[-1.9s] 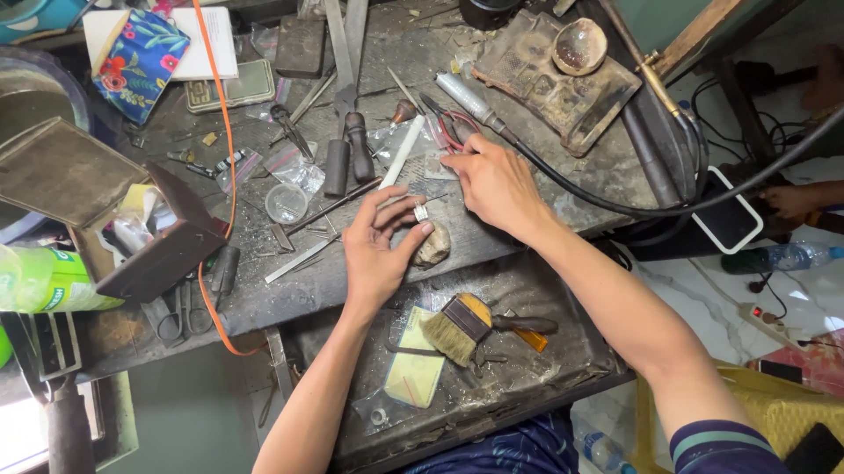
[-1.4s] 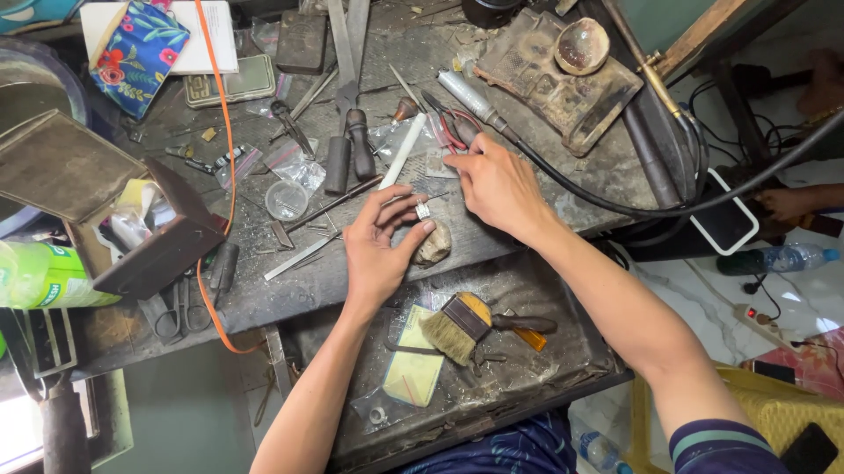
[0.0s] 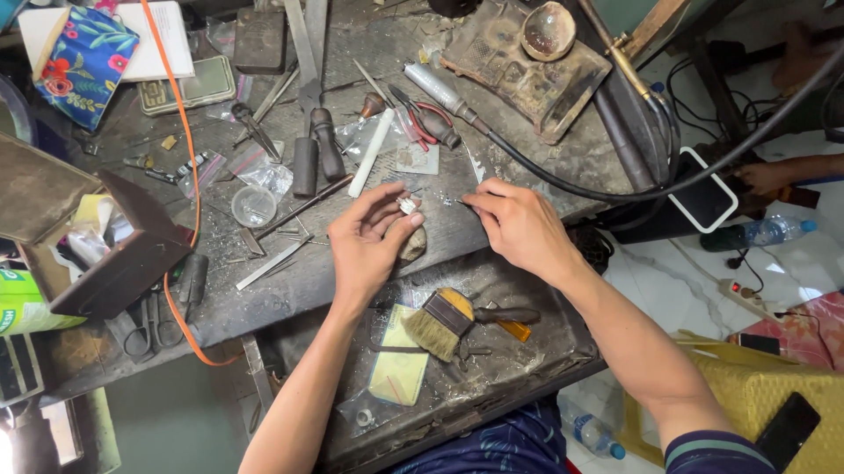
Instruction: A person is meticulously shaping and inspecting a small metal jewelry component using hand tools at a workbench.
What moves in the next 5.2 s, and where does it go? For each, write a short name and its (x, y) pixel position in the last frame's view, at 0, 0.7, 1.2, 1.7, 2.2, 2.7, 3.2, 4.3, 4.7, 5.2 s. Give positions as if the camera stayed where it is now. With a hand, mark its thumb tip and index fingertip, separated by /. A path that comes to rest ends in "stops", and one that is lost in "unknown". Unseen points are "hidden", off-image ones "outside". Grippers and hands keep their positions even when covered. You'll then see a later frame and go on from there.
left hand: (419, 218)/(400, 186) (426, 221)/(414, 198) (424, 221)/(415, 201) (423, 221)/(412, 202) (419, 223)/(413, 201) (418, 225)/(417, 206) (415, 228)/(415, 213) stops
right hand: (479, 209)/(466, 207) (477, 209)/(468, 208) (479, 218)/(468, 215) (481, 213)/(468, 211) (478, 210)/(465, 208) (457, 223)/(438, 219) (446, 227)/(428, 223) (444, 187)/(436, 187) (448, 187)/(440, 188) (452, 185)/(442, 185)

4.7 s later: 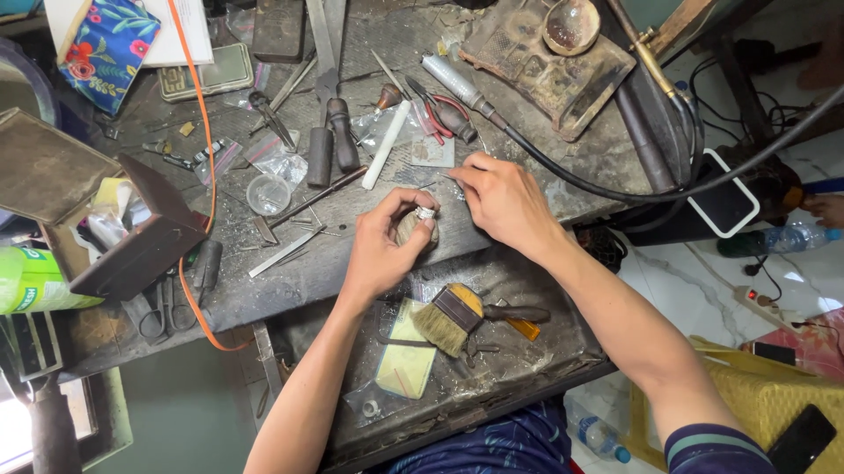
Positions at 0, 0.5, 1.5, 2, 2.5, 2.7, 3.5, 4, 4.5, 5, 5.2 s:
right hand: (462, 181)/(454, 182) (467, 180)/(456, 179) (481, 184)/(467, 180) (463, 217)/(444, 213) (457, 219)/(436, 215) (458, 220)/(435, 216) (457, 223)/(433, 218) (457, 222)/(432, 217) (455, 225)/(429, 219) (459, 225)/(434, 224) (457, 226)/(436, 226)

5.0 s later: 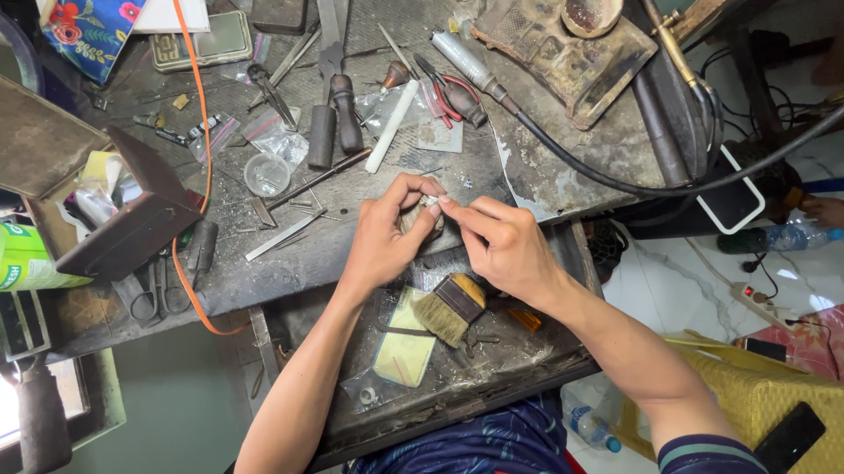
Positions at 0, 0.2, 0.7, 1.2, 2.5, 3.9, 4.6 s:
right hand: (467, 214)/(442, 212) (465, 216)/(443, 215) (467, 218)/(437, 210) (467, 220)/(443, 210) (458, 149)/(437, 145) (485, 186)/(473, 183) (488, 187)/(475, 183)

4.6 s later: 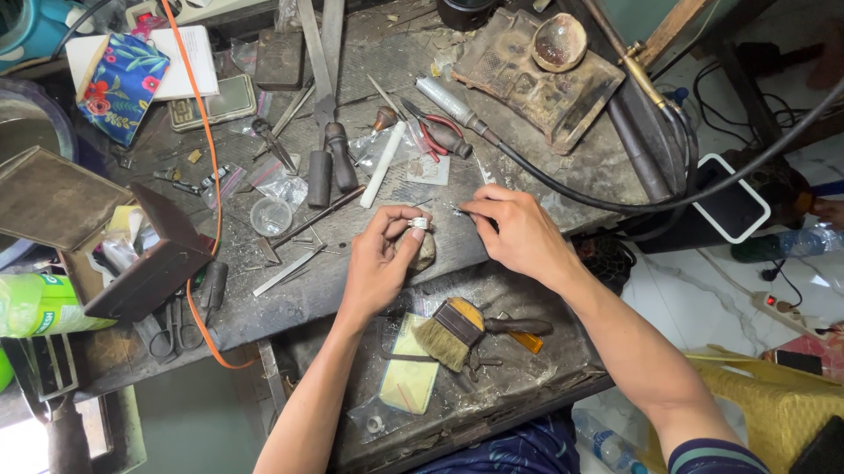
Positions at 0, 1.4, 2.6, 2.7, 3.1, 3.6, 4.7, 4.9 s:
right hand: (475, 215)/(462, 212) (456, 241)/(431, 235) (480, 211)/(455, 202) (486, 193)/(468, 187) (489, 197)/(473, 187) (469, 216)/(462, 215) (469, 219)/(465, 221) (481, 210)/(471, 209)

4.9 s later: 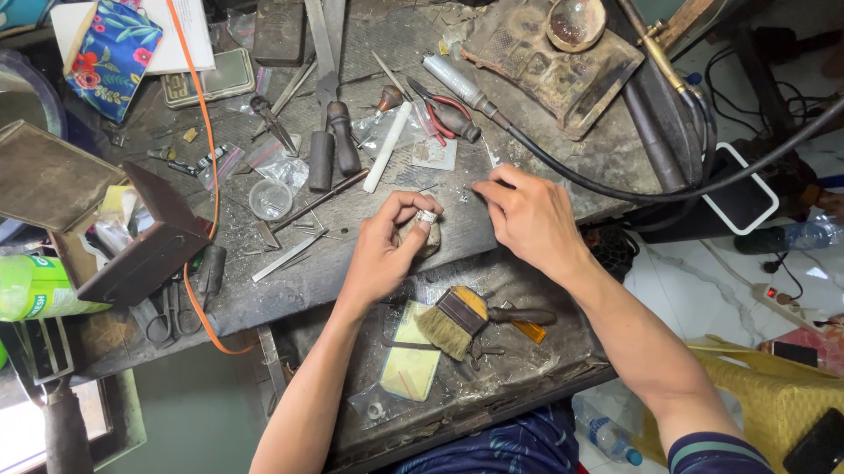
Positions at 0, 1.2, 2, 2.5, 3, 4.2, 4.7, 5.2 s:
right hand: (489, 196)/(478, 195) (486, 193)/(475, 191) (463, 224)/(446, 222) (464, 226)/(440, 224) (465, 227)/(439, 223) (463, 227)/(437, 225) (461, 231)/(442, 239) (465, 235)/(447, 237)

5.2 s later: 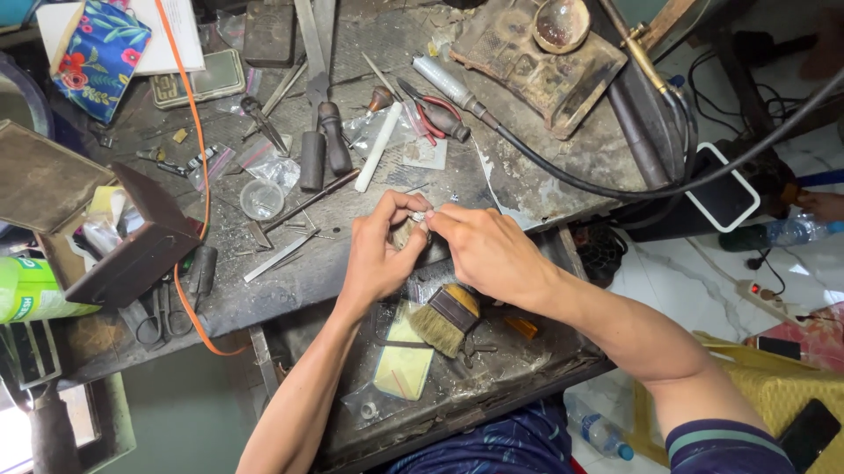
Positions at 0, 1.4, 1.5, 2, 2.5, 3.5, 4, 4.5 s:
right hand: (454, 232)/(437, 234) (487, 165)/(466, 158) (475, 163)/(459, 158) (441, 156)/(424, 161) (457, 170)/(421, 161) (465, 191)/(459, 192) (478, 192)/(466, 190) (479, 194)/(466, 193)

